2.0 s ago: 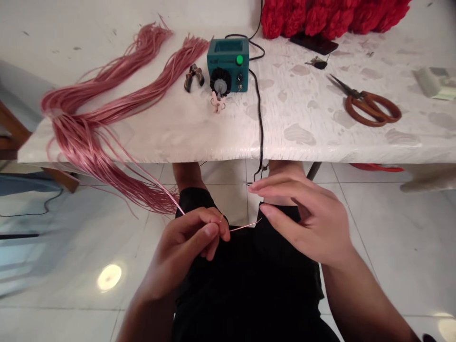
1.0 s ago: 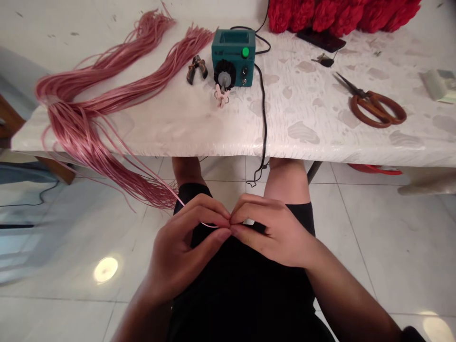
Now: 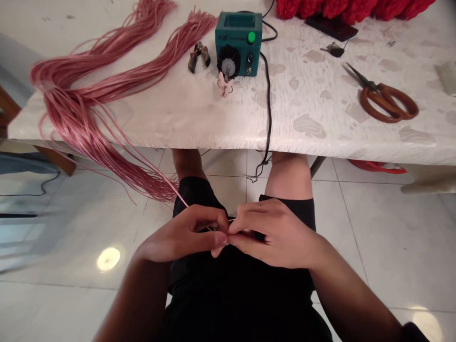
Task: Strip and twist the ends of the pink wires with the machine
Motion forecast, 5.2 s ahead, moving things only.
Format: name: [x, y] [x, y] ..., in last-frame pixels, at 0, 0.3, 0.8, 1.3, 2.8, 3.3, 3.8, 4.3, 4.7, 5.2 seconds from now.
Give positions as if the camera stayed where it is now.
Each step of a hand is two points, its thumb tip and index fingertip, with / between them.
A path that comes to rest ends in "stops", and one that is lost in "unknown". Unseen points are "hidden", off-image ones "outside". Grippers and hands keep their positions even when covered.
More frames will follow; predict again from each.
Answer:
single pink wire: [175, 191] [177, 191] [171, 196] [166, 198] [145, 180] [154, 178] [163, 172] stops
left hand: [232, 238]/[222, 246] [230, 242]/[224, 250] [232, 241]/[228, 250] [228, 242]/[230, 254] [208, 123]/[210, 135] [208, 115]/[211, 127] [214, 107]/[218, 116] [213, 103]/[217, 113] [213, 103]/[218, 113] [216, 100]/[217, 113]
right hand: [230, 238]/[233, 245] [233, 237]/[234, 243] [234, 234]/[237, 242] [237, 237]/[239, 245] [225, 83]/[211, 80] [222, 84]/[218, 85] [221, 83]/[217, 84] [222, 83]/[218, 85] [228, 77]/[215, 60] [241, 30]/[241, 34]

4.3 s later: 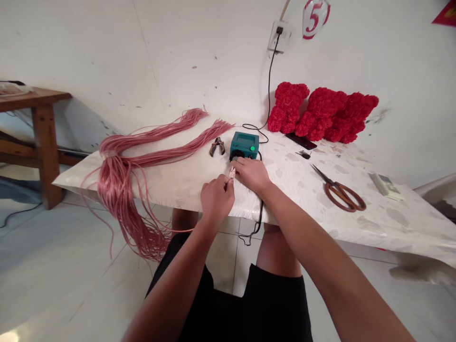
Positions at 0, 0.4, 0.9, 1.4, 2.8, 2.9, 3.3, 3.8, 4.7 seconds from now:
single pink wire: [178, 231] [176, 231] [176, 231] [172, 236] [184, 238] [177, 246] [173, 249] [183, 247] [183, 241]
left hand: [229, 182]/[230, 188] [229, 182]/[231, 189] [231, 181]/[230, 188] [227, 190]/[227, 200] [223, 270]/[228, 284] [226, 270]/[230, 285] [213, 260]/[219, 268] [216, 258]/[222, 264] [213, 279]/[224, 270]
right hand: [236, 169]/[233, 168] [241, 167]/[234, 157] [252, 145]/[251, 144] [252, 146]/[251, 143] [231, 250]/[226, 251] [229, 240]/[222, 243] [237, 247]/[227, 251] [236, 275]/[236, 265] [247, 262]/[253, 253]

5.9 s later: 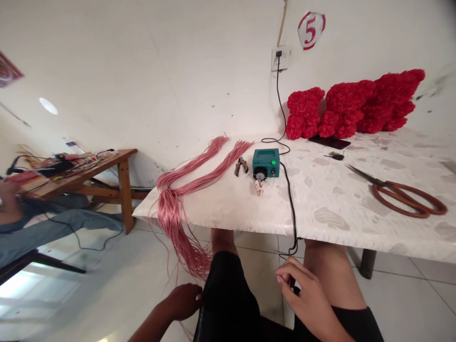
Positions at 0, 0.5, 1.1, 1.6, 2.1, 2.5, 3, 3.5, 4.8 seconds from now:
single pink wire: hidden hidden hidden hidden hidden hidden [213, 151] [209, 114] [222, 279]
right hand: [282, 277]/[279, 285] [285, 284]/[286, 293] [286, 287]/[284, 292] [286, 286]/[284, 293] [286, 287]/[285, 290] [287, 287]/[287, 291] [287, 288]/[286, 290] [289, 288]/[287, 289] [261, 259]/[261, 274]

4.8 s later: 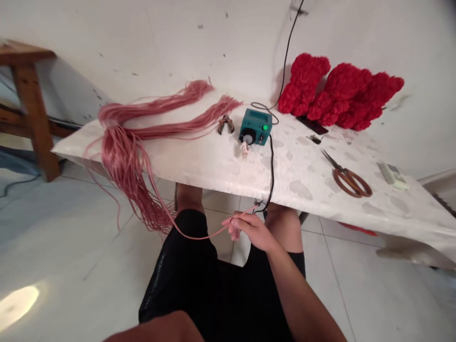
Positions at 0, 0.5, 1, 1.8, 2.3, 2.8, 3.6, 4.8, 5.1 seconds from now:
single pink wire: [187, 237] [199, 235] [217, 238] [231, 228] [197, 241] [198, 244] [195, 246] [197, 248] [196, 250]
right hand: [232, 220]/[229, 233] [232, 226]/[225, 234] [233, 232]/[225, 243] [233, 242]/[229, 243] [256, 241]/[255, 246] [253, 245]/[263, 255] [252, 247]/[251, 248] [262, 253]/[268, 260] [261, 253]/[258, 252]

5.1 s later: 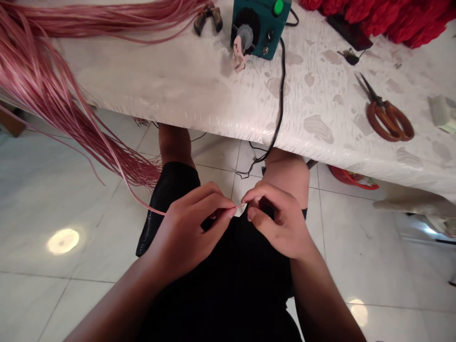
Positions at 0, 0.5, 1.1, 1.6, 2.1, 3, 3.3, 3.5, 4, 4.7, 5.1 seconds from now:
single pink wire: [152, 209] [155, 209] [161, 205] [163, 200] [165, 199] [156, 192] [159, 193] [159, 197] [162, 199] stops
left hand: [229, 207]/[236, 214] [232, 209]/[238, 217] [231, 211]/[236, 219] [233, 214]/[238, 227] [233, 214]/[242, 224] [227, 206]/[234, 211] [229, 210]/[235, 220] [229, 212]/[235, 224] [230, 212]/[236, 224] [231, 209]/[236, 218] [229, 212]/[236, 219]
right hand: [250, 209]/[245, 209] [248, 211]/[252, 219] [253, 212]/[257, 219] [251, 215]/[257, 226] [254, 212]/[258, 220] [243, 207]/[243, 213] [244, 214]/[243, 220] [244, 214]/[243, 231] [246, 213]/[244, 228] [247, 209]/[246, 226] [246, 211]/[247, 231]

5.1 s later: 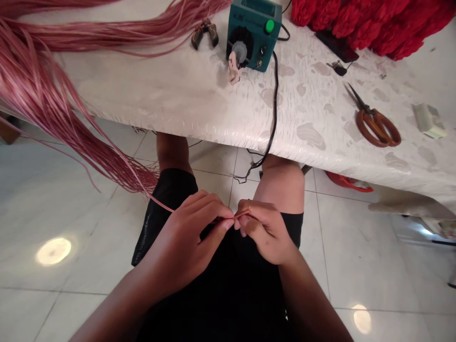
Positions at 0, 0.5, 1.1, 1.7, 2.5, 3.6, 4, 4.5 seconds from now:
single pink wire: [162, 204] [161, 196] [224, 193] [229, 193] [231, 190] [233, 191] [237, 183] [236, 179]
left hand: [226, 218]/[234, 226] [223, 208]/[228, 213] [221, 193]/[218, 204] [222, 196]/[213, 210] [229, 193]/[230, 200] [229, 192]/[225, 200] [232, 184]/[226, 195] [234, 180]/[230, 188]
right hand: [243, 217]/[244, 238] [238, 206]/[241, 222] [229, 196]/[229, 206] [231, 198]/[231, 207] [236, 194]/[234, 205] [236, 194]/[232, 201] [238, 189]/[234, 190] [241, 185]/[236, 186]

